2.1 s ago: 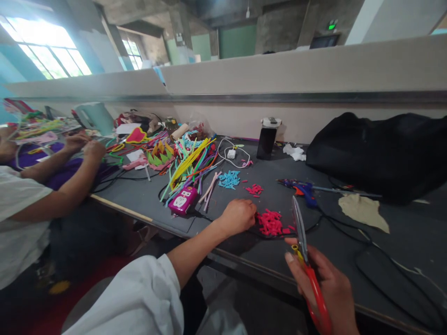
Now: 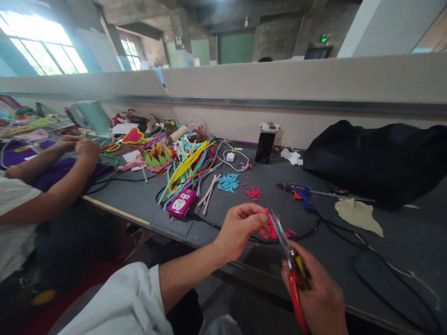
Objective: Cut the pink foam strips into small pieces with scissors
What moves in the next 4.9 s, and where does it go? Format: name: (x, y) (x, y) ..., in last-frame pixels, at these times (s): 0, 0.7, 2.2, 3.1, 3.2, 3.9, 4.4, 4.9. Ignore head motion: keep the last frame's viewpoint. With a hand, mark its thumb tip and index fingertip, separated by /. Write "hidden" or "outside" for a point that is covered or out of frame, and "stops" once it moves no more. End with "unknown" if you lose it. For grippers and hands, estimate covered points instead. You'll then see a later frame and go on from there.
red and yellow handled scissors: (292, 265) (293, 263) (304, 270) (294, 266) (292, 265) (290, 262) (292, 263) (297, 264)
left hand: (271, 217)/(267, 219) (272, 221)/(267, 224) (284, 265)/(282, 263) (267, 219)/(262, 219) (267, 219)/(262, 218) (268, 221)/(263, 220) (269, 223)/(263, 222) (270, 225)/(266, 225)
right hand: (288, 264)/(288, 244) (291, 267)/(287, 245) (295, 262)/(298, 246) (286, 261)/(292, 243) (284, 262)/(289, 244) (287, 263)/(289, 241) (289, 264)/(290, 242) (290, 261)/(293, 245)

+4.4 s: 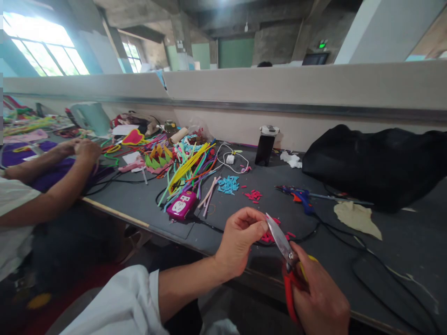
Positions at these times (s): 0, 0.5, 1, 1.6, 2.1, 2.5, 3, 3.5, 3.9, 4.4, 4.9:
red and yellow handled scissors: (293, 266) (297, 267) (314, 269) (305, 274) (295, 266) (289, 263) (289, 264) (290, 266) (296, 269) (315, 271) (311, 272)
left hand: (270, 225)/(264, 225) (271, 227)/(267, 228) (286, 263)/(282, 265) (278, 271)/(278, 270) (268, 223)/(265, 223) (268, 222)/(263, 222) (270, 224)/(264, 225) (270, 225)/(265, 224) (271, 227)/(266, 227) (284, 264)/(285, 269) (285, 269)/(285, 269)

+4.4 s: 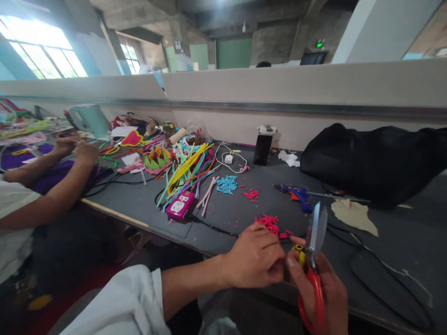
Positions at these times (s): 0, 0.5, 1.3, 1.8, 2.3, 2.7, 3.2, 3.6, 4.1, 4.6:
red and yellow handled scissors: (310, 267) (307, 268) (291, 266) (290, 263) (290, 264) (290, 266) (301, 267) (307, 265) stops
small pink foam piece: hidden hidden (266, 217) (266, 220) (264, 220) (264, 221) hidden hidden hidden (277, 239)
left hand: (281, 261)/(282, 266) (281, 266)/(281, 266) (269, 223)/(266, 223) (268, 226)/(266, 225) (267, 227)/(265, 226) (268, 228)/(265, 227) (270, 240)/(270, 242) (278, 262)/(278, 262) (278, 272)/(277, 269) (280, 248)/(274, 244)
right hand: (291, 260)/(294, 245) (292, 260)/(291, 249) (282, 259)/(286, 243) (284, 262)/(283, 245) (288, 264)/(284, 248) (288, 266)/(282, 249) (285, 260)/(289, 247) (290, 257)/(290, 247) (291, 259)/(289, 248) (291, 260)/(293, 246)

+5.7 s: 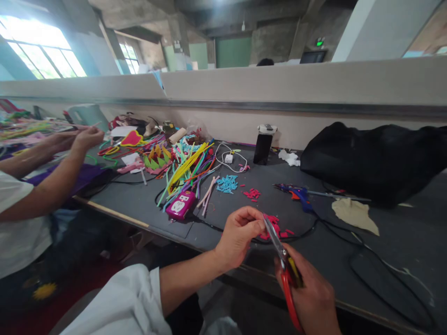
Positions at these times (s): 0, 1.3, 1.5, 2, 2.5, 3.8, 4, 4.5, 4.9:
red and yellow handled scissors: (286, 263) (261, 310) (259, 307) (256, 320) (255, 324) (313, 264) (312, 263) (307, 269) (286, 264)
small pink foam piece: (265, 219) (250, 197) hidden hidden hidden hidden hidden hidden hidden
small pink foam piece: hidden hidden hidden hidden hidden hidden hidden (277, 230) (263, 216)
left hand: (269, 224)/(263, 223) (248, 200)/(249, 200) (247, 197)/(250, 197) (261, 205)/(265, 205) (263, 215)/(266, 219) (286, 267)/(285, 265) (287, 267)/(285, 265) (278, 235)/(274, 233) (267, 222)/(263, 220)
right hand: (282, 264)/(281, 247) (270, 304)/(254, 285) (267, 304)/(251, 285) (259, 321)/(248, 291) (259, 327)/(248, 292) (295, 255)/(298, 243) (294, 256)/(295, 245) (291, 259)/(299, 242) (278, 261)/(281, 244)

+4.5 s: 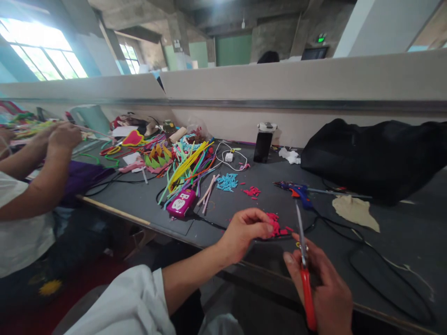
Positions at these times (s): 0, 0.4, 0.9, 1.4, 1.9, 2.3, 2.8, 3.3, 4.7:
red and yellow handled scissors: (305, 264) (284, 260) (287, 262) (285, 263) (287, 263) (287, 263) (287, 266) (297, 276) (302, 263)
small pink foam piece: (275, 226) (260, 212) (264, 217) (262, 218) (262, 218) (262, 218) (261, 220) (273, 244) (279, 246)
left hand: (275, 231)/(271, 229) (264, 218)/(261, 217) (266, 223)/(262, 221) (264, 223)/(262, 221) (263, 224)/(262, 221) (264, 224)/(262, 222) (262, 228)/(261, 225) (272, 252)/(272, 246) (277, 250)/(278, 253)
right hand: (288, 255)/(296, 238) (276, 257)/(279, 241) (280, 260)/(279, 245) (279, 261)/(279, 247) (281, 261)/(279, 246) (284, 263)/(280, 248) (281, 264)/(280, 250) (285, 266)/(289, 248) (286, 254)/(291, 237)

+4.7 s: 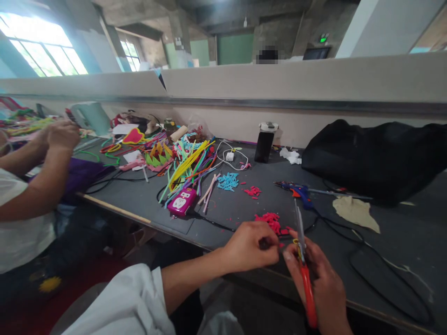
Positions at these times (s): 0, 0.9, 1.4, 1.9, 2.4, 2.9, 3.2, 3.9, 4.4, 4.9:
red and yellow handled scissors: (304, 262) (284, 255) (285, 257) (289, 260) (306, 271) (306, 263) (305, 263) (285, 257) (285, 259) (288, 261)
small pink foam piece: (281, 246) (262, 210) (263, 211) (260, 212) hidden hidden hidden (262, 211) stops
left hand: (278, 249)/(279, 252) (264, 216)/(261, 217) (265, 216)/(261, 217) (263, 217)/(261, 217) (280, 259)/(281, 258) (281, 261)/(283, 261) (282, 257)/(282, 257) (263, 217)/(260, 217) stops
right hand: (288, 253)/(293, 236) (279, 256)/(280, 240) (280, 258)/(281, 241) (281, 256)/(284, 244) (292, 258)/(294, 244) (291, 254)/(292, 240) (291, 254)/(294, 241) (279, 255)/(281, 240) (281, 260)/(280, 244) (283, 260)/(283, 246)

